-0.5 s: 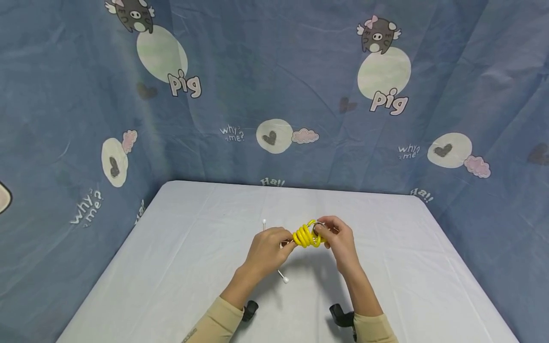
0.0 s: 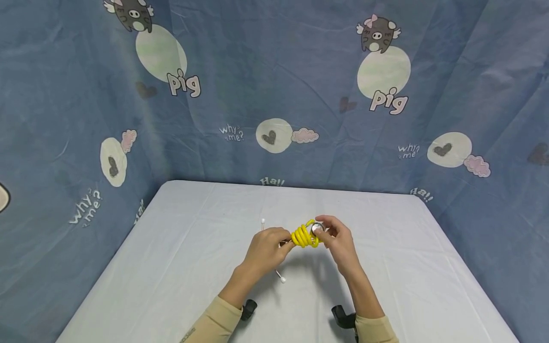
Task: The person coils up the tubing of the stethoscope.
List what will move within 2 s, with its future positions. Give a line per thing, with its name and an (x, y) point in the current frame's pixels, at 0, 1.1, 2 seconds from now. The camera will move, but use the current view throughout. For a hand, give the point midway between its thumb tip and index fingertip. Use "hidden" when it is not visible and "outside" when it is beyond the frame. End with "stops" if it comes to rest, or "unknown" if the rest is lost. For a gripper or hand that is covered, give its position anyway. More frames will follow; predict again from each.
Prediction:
right hand: (307, 224) (304, 228) (302, 235)

